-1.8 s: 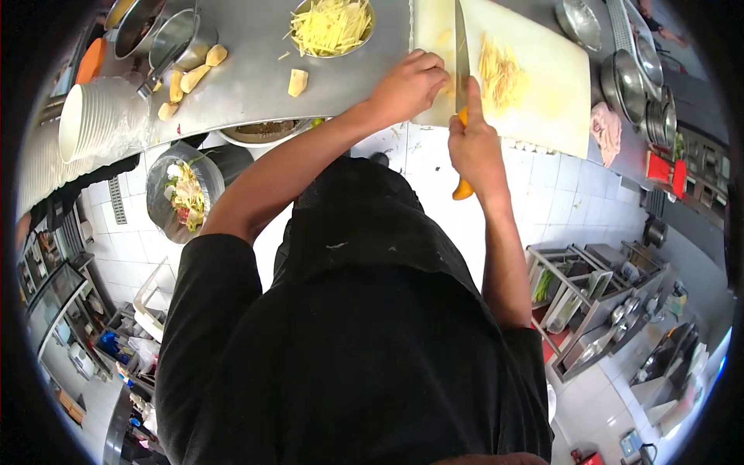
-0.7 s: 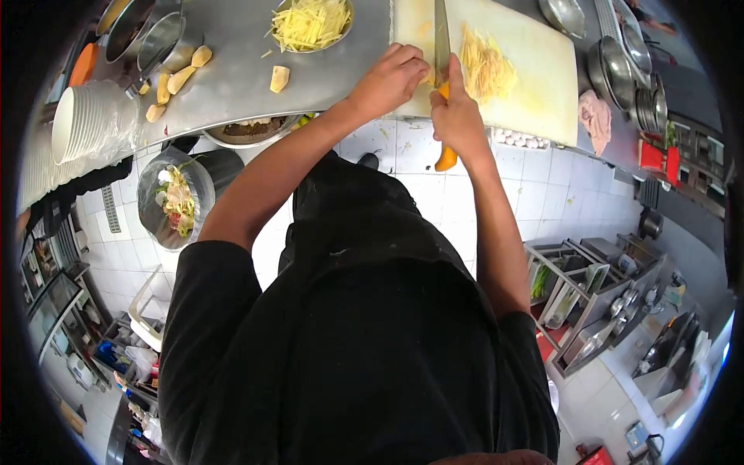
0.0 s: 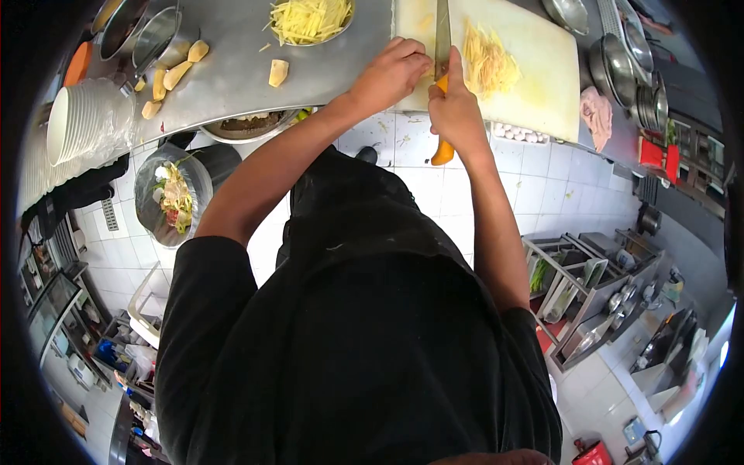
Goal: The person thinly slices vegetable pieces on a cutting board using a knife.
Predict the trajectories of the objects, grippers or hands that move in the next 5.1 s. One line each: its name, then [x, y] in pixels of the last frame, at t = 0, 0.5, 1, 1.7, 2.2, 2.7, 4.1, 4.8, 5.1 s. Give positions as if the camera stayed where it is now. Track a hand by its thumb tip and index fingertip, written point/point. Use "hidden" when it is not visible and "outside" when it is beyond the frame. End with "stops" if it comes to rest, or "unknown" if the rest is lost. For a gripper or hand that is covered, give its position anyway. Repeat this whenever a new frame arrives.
knife with orange handle: [442, 63] [445, 71] [444, 71] [448, 69] [442, 67] [441, 64] [438, 76] stops
right hand: [436, 91]/[457, 56] [439, 99]/[460, 62] [438, 98]/[459, 62] [444, 96]/[462, 57] [435, 96]/[456, 59] [434, 93]/[455, 56] [431, 99]/[454, 59] [435, 106]/[456, 71] [431, 107]/[453, 68]

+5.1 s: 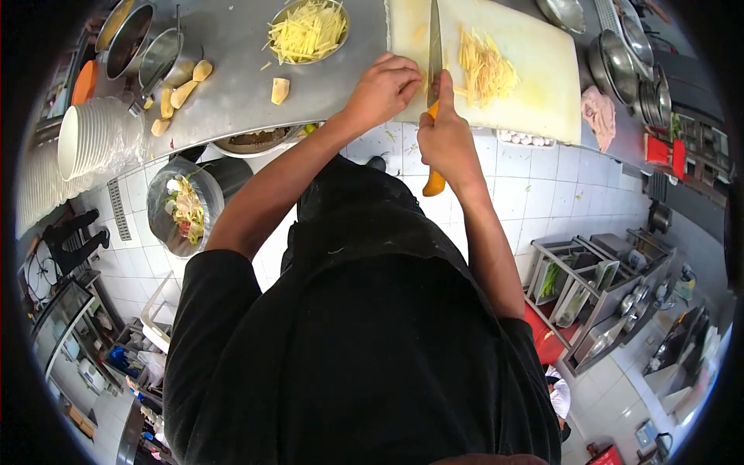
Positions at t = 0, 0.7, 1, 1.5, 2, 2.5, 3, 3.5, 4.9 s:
knife with orange handle: [434, 90] [433, 75] [430, 78] [433, 70] [428, 76] [428, 71] [432, 83] [433, 82] [458, 72]
left hand: [416, 83]/[417, 78] [414, 84]/[418, 79] [414, 82]/[418, 76] [414, 82]/[419, 77] [411, 79]/[416, 75] [410, 82]/[412, 76] [417, 80]/[419, 74] [415, 77]/[417, 72] [426, 50]/[425, 41]
right hand: [428, 117]/[449, 77] [425, 103]/[447, 67] [424, 102]/[444, 64] [426, 95]/[448, 61] [421, 104]/[443, 66] [422, 101]/[443, 65] [422, 107]/[446, 70] [427, 109]/[449, 69] [449, 96]/[473, 63]

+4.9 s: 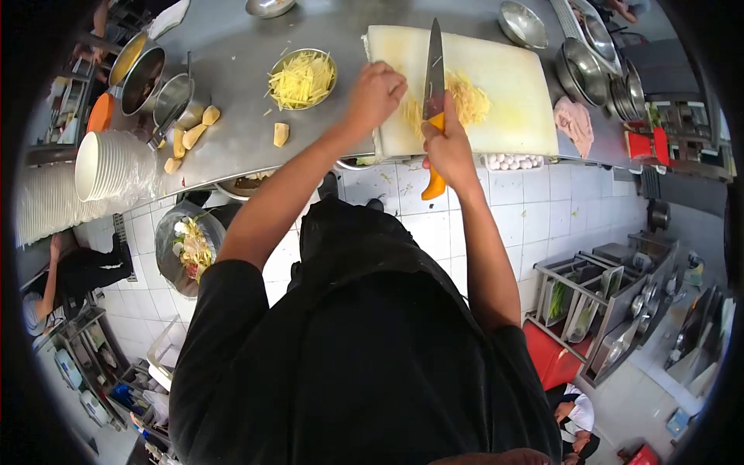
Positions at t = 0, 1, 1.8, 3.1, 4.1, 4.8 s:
knife with orange handle: [434, 105] [448, 122] [428, 122] [424, 116] [453, 104] [445, 110]
left hand: [405, 89]/[403, 81] [409, 103]/[411, 95] [406, 112]/[407, 110] [408, 111]/[409, 105] [426, 119]/[424, 112] [467, 85]/[464, 75]
right hand: [427, 127]/[446, 95] [447, 143]/[460, 108] [425, 146]/[437, 111] [422, 138]/[435, 104] [451, 142]/[465, 116] [446, 148]/[458, 136]

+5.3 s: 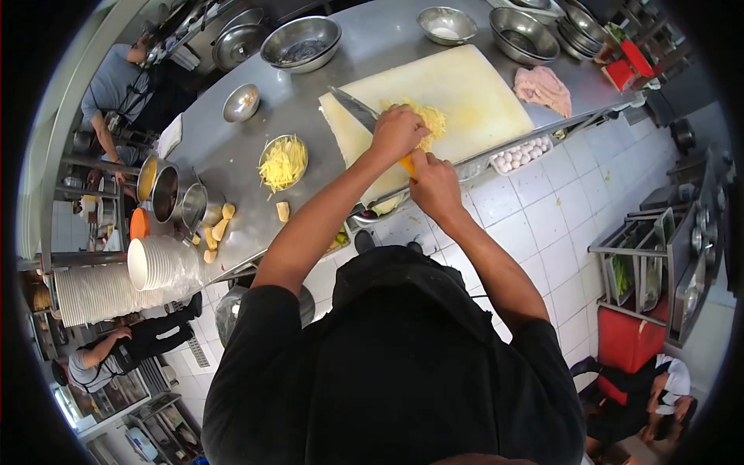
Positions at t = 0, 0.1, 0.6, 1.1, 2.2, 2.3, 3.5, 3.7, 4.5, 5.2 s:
knife with orange handle: [393, 145] [391, 143] [401, 170] [388, 162] [403, 169] [403, 170] [401, 167] [394, 161] [399, 165] [391, 158]
peeled ginger chunk: [282, 212] [282, 212] [282, 211] [282, 211] [375, 153] stops
left hand: [424, 131]/[418, 130] [426, 118]/[421, 117] [284, 175]/[281, 171] [292, 211]/[276, 200] [381, 161]/[375, 138] [380, 162]/[372, 142] [376, 154]/[372, 152] stops
right hand: [415, 175]/[416, 161] [414, 174]/[413, 157] [418, 204]/[415, 176] [407, 195]/[402, 169] [415, 200]/[415, 173] [412, 197]/[415, 175] [406, 190]/[415, 177] [398, 182]/[408, 171] [404, 189]/[414, 177] [397, 179]/[408, 172]

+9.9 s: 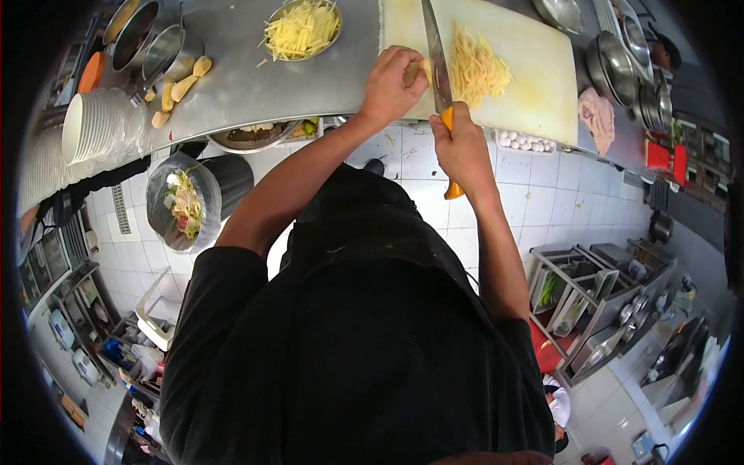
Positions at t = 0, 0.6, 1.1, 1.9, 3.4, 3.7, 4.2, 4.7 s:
knife with orange handle: [443, 94] [438, 83] [443, 88] [434, 80] [442, 78] [439, 81] [441, 95] [436, 81]
right hand: [435, 119]/[450, 117] [428, 105]/[442, 107] [435, 112]/[450, 110] [426, 103]/[439, 103] [433, 102]/[448, 102] [430, 107]/[447, 106] [432, 122]/[449, 118] [428, 106]/[442, 106]

